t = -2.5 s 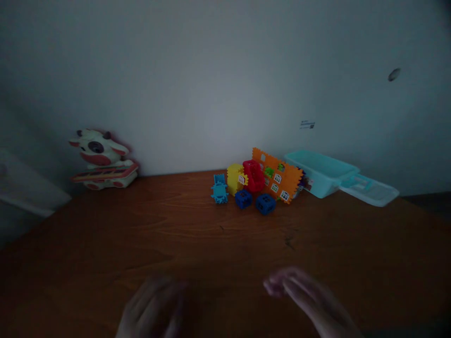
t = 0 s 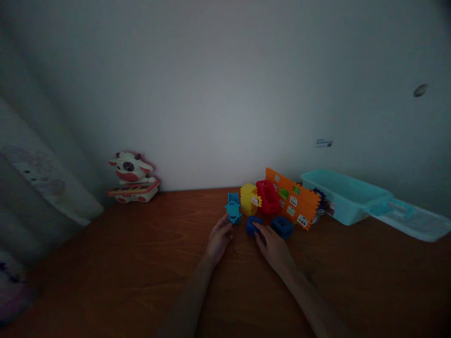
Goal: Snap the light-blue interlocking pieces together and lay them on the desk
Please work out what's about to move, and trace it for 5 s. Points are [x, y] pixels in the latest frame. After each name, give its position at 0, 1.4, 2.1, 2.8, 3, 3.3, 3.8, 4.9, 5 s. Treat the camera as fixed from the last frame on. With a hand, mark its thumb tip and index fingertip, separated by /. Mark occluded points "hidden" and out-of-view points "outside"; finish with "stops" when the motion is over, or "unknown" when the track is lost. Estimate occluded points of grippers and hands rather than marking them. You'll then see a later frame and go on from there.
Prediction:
light-blue interlocking tile assembly: [233, 208] [215, 214] [234, 231] [237, 234] [238, 237] [242, 239] [243, 244] [238, 244] [238, 244]
left hand: [231, 224]/[228, 216] [204, 222]/[199, 218] [213, 235]/[213, 226] [220, 222]/[218, 223] [220, 222]/[218, 225] [228, 228]/[224, 227] [238, 238]/[234, 232] [239, 239]/[238, 229] [238, 238]/[238, 227]
right hand: [257, 234]/[252, 224] [256, 234]/[254, 223] [248, 239]/[252, 225] [251, 239]/[252, 232] [252, 239]/[250, 232] [252, 237]/[248, 232] [247, 248]/[245, 239] [245, 239]/[245, 233] [246, 239]/[246, 234]

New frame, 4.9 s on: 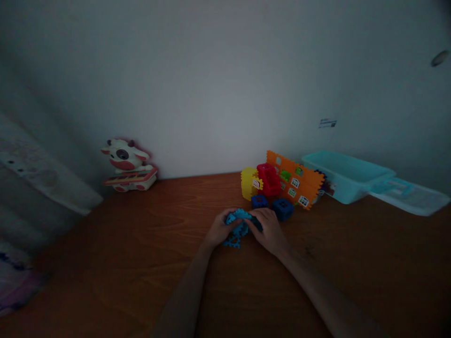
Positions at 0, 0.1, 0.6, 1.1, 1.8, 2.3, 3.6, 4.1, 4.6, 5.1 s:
light-blue interlocking tile assembly: [240, 224] [240, 225] [239, 222] [239, 220] [247, 224] [246, 224] [241, 223] [239, 221] [250, 234] [250, 234]
small light-blue interlocking tile cluster: hidden hidden hidden hidden hidden hidden hidden hidden [193, 207] [184, 216]
left hand: [241, 220]/[240, 211] [241, 219]/[239, 209] [233, 206]/[240, 205] [231, 203]/[238, 205] [237, 207]/[245, 207] [241, 214]/[243, 212] [235, 208]/[238, 208] [233, 202]/[238, 201] [200, 205]/[197, 200] [189, 214]/[181, 210]
right hand: [247, 219]/[247, 214] [248, 219]/[248, 215] [248, 224]/[242, 217] [241, 229]/[237, 217] [252, 218]/[249, 208] [254, 218]/[248, 206] [245, 225]/[238, 208] [242, 228]/[235, 213] [244, 228]/[239, 211] [243, 230]/[238, 217]

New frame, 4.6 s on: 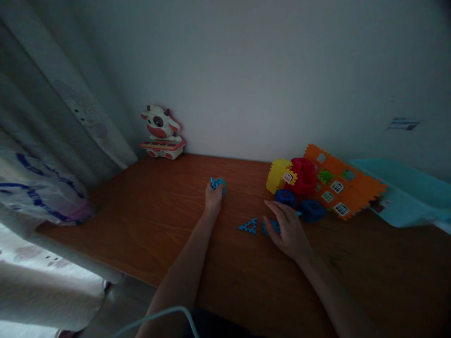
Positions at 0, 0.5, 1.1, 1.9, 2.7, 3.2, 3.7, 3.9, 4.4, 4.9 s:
light-blue interlocking tile assembly: [273, 225] [273, 225] [284, 218] [269, 211] [271, 213] [274, 213] [278, 213] [275, 210] stops
small light-blue interlocking tile cluster: [218, 184] [207, 190] [204, 193] stops
left hand: [223, 185]/[220, 179] [211, 190]/[203, 185] [282, 245]/[278, 226] [265, 213]/[267, 213] [263, 214]/[267, 210] [268, 211]/[268, 213] [279, 226]/[273, 206] [274, 216]/[266, 206] [268, 207]/[266, 204] [270, 215]/[271, 202]
right hand: [266, 218]/[266, 200] [265, 219]/[262, 206] [274, 213]/[283, 203] [269, 216]/[269, 202] [275, 216]/[271, 206] [275, 209]/[271, 213] [280, 206]/[277, 220] [286, 207]/[276, 219] [281, 211]/[274, 211] [277, 211]/[278, 200]

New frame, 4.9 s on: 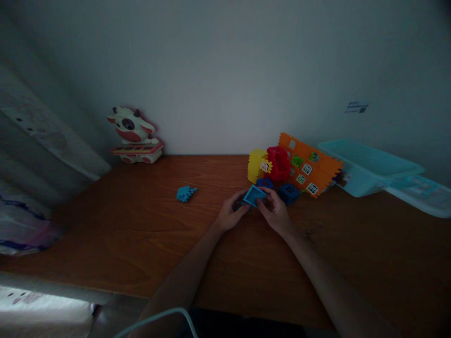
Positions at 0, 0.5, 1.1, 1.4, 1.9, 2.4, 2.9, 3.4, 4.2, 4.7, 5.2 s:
light-blue interlocking tile assembly: [254, 197] [252, 201] [255, 202] [254, 201] [254, 203] [252, 201] [250, 202] [250, 202] [245, 202] [248, 201] [250, 202]
left hand: [250, 205]/[251, 192] [251, 209]/[250, 189] [252, 209]/[251, 192] [254, 207]/[250, 191] [247, 205]/[251, 190] [244, 199]/[246, 192] [248, 201]/[243, 208] [247, 201]/[247, 197] [246, 198]/[248, 197] stops
right hand: [257, 200]/[257, 189] [260, 202]/[259, 194] [260, 207]/[256, 194] [259, 206]/[254, 190] [254, 203]/[249, 194] [255, 198]/[253, 193] [254, 199]/[252, 194] [255, 199]/[252, 191] [253, 200]/[249, 198] [255, 199]/[251, 201] [257, 198]/[253, 202]

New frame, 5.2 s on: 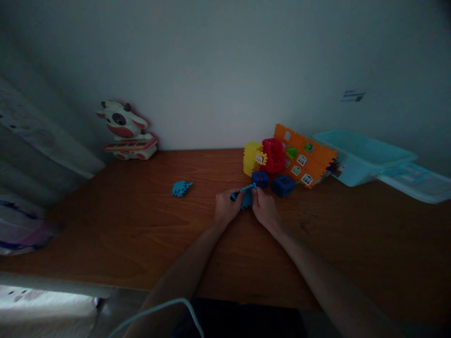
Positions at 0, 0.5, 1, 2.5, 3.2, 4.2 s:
light-blue interlocking tile assembly: [245, 194] [243, 195] [245, 197] [243, 192] [243, 194] [254, 184]
right hand: [253, 191]/[249, 195] [249, 193]/[243, 184] [249, 193]/[243, 186] [246, 191]/[247, 197] [246, 192]/[247, 198] [254, 185]/[257, 195]

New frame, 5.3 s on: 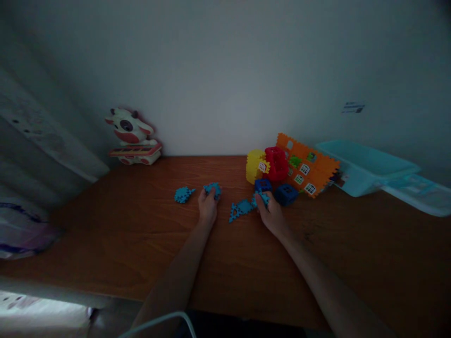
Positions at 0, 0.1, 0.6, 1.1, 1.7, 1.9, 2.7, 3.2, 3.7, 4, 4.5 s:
light-blue interlocking tile assembly: [213, 191] [215, 192] [244, 200] [234, 193] [189, 181] [181, 181] [175, 196] stops
light-blue triangular tile: [234, 212] [234, 212] [234, 212] [234, 212] [234, 212] [234, 212] [202, 210] [185, 209] stops
light-blue square tile: [245, 207] [245, 207] [245, 207] [245, 207] [245, 207] [245, 207] [223, 193] [209, 190] stops
left hand: [217, 186]/[216, 187] [217, 186]/[216, 186] [250, 205]/[249, 202] [236, 191]/[233, 192] [190, 180]/[189, 180] [181, 182]/[180, 179] [244, 215]/[249, 207] [207, 199]/[214, 193] [245, 215]/[252, 212] [248, 216]/[254, 213] [248, 218]/[253, 214]
right hand: [257, 195]/[258, 200] [254, 198]/[256, 198] [248, 203]/[253, 201] [253, 197]/[252, 201] [244, 207]/[247, 206] [245, 207]/[252, 209] [251, 203]/[250, 203] [251, 203]/[250, 204] [264, 202]/[264, 198] [272, 201]/[278, 195] [292, 192]/[312, 197]

